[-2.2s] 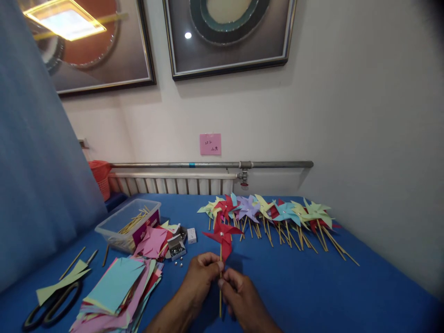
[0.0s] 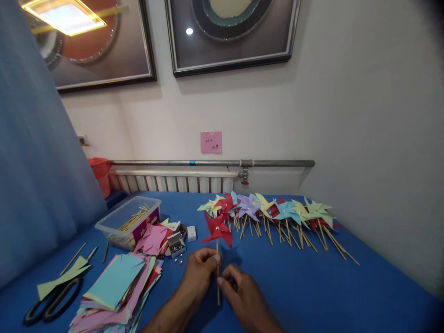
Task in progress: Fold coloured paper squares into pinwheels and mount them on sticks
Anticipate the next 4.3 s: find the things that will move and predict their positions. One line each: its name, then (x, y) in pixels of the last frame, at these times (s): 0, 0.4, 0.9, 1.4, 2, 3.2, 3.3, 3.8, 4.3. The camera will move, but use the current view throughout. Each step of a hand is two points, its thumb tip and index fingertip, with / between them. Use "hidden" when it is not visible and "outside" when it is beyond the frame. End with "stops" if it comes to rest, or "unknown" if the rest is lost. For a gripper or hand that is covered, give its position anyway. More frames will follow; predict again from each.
red paper pinwheel on a stick: (218, 230) (218, 231) (208, 226) (229, 210) (268, 201) (269, 206) stops
left hand: (226, 253)/(220, 260) (228, 257)/(221, 263) (220, 249)/(214, 258) (218, 263)/(218, 273) (218, 269)/(221, 276) (219, 271)/(220, 281) (220, 270)/(221, 279) (220, 269)/(219, 280) (206, 257)/(206, 265)
right hand: (217, 277)/(223, 287) (219, 281)/(225, 291) (218, 285)/(221, 291) (237, 259)/(237, 268) (273, 235)/(272, 242) (254, 235)/(256, 249) (233, 252)/(236, 269) (211, 289)/(214, 309) (212, 287)/(220, 303)

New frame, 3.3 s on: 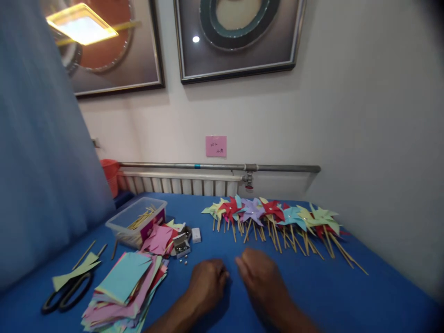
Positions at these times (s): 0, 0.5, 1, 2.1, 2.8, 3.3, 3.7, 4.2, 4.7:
light blue paper square: (124, 275) (124, 275) (124, 275) (123, 268) (224, 251) (234, 267) (234, 268) (230, 275) (229, 276)
left hand: (222, 273)/(223, 282) (222, 272)/(221, 283) (209, 260)/(209, 267) (123, 277)/(128, 280) (216, 239)/(209, 242) (227, 258)/(220, 263) (227, 256)/(222, 261) (220, 254)/(215, 257) (218, 254)/(215, 256)
right hand: (236, 255)/(238, 272) (214, 290)/(216, 310) (215, 288)/(222, 304) (211, 291)/(219, 305) (231, 261)/(220, 263) unknown

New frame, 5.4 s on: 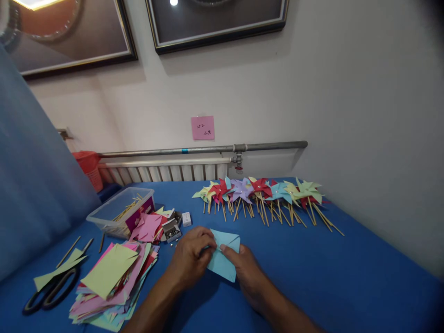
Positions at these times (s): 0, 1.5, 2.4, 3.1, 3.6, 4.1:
light blue paper square: (223, 253) (221, 248) (219, 249) (218, 252) (216, 259) (216, 264)
left hand: (210, 246)/(217, 251) (207, 237)/(207, 243) (220, 245)/(209, 252) (218, 245)/(209, 250) (212, 245)/(209, 240) (212, 263)/(211, 255)
right hand: (218, 243)/(214, 246) (219, 244)/(219, 248) (216, 248)/(216, 253) (216, 249)/(213, 251) (214, 257)/(212, 260) (212, 260)/(215, 265)

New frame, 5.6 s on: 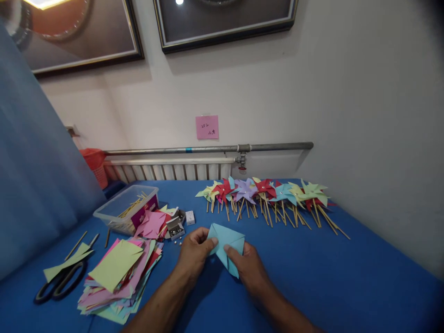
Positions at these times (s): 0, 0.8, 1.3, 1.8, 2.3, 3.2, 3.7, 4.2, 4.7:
light blue paper square: (225, 247) (229, 247) (230, 249) (230, 249) (230, 249) (223, 249) (222, 251) (218, 258) (218, 241)
left hand: (223, 238)/(215, 239) (214, 240)/(221, 246) (217, 242)/(223, 248) (218, 242)/(224, 248) (215, 242)/(224, 249) (224, 249)/(221, 240) (219, 247)/(216, 233) (219, 262)/(221, 254) (216, 243)/(213, 234)
right hand: (223, 243)/(222, 246) (224, 244)/(223, 249) (223, 244)/(225, 251) (222, 243)/(222, 248) (223, 240)/(221, 246) (223, 246)/(219, 247) (220, 250)/(217, 252) (220, 260)/(220, 265) (218, 249)/(211, 237)

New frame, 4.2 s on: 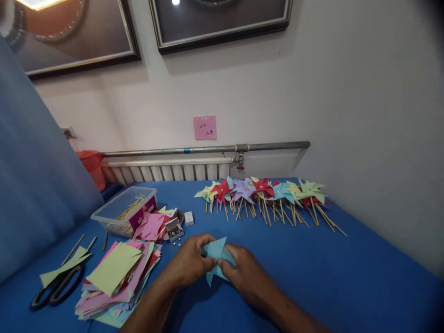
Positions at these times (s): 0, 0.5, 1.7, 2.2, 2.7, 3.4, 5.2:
light blue paper square: (217, 259) (216, 242) (223, 247) (227, 246) (228, 247) (226, 245) (217, 256)
left hand: (217, 263)/(220, 255) (214, 244)/(212, 234) (213, 235)/(208, 234) (215, 244)/(221, 248) (217, 245)/(224, 251) (209, 235)/(214, 238) (214, 260)/(219, 251)
right hand: (218, 261)/(219, 266) (217, 250)/(210, 238) unknown

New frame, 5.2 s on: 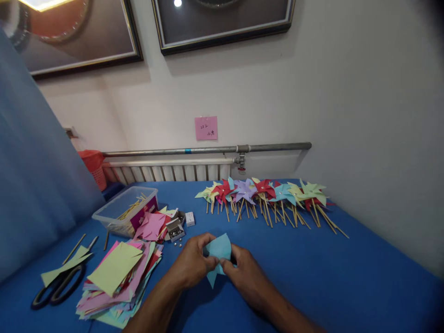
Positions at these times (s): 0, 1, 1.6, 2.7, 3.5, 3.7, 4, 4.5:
light blue paper square: (219, 257) (222, 246) (222, 248) (226, 246) (230, 248) (230, 248) (230, 250) (227, 246)
left hand: (215, 261)/(220, 252) (224, 248)/(219, 238) (223, 249)/(219, 241) (213, 238)/(214, 242) (219, 244)/(225, 249) (218, 243)/(225, 250) (217, 245)/(225, 248) (213, 235)/(214, 234)
right hand: (219, 258)/(216, 259) (220, 244)/(220, 245) (219, 245)/(218, 247) (222, 243)/(221, 247) (221, 241)/(219, 246) (222, 242)/(219, 246) (225, 238)/(223, 246) (223, 242)/(221, 242)

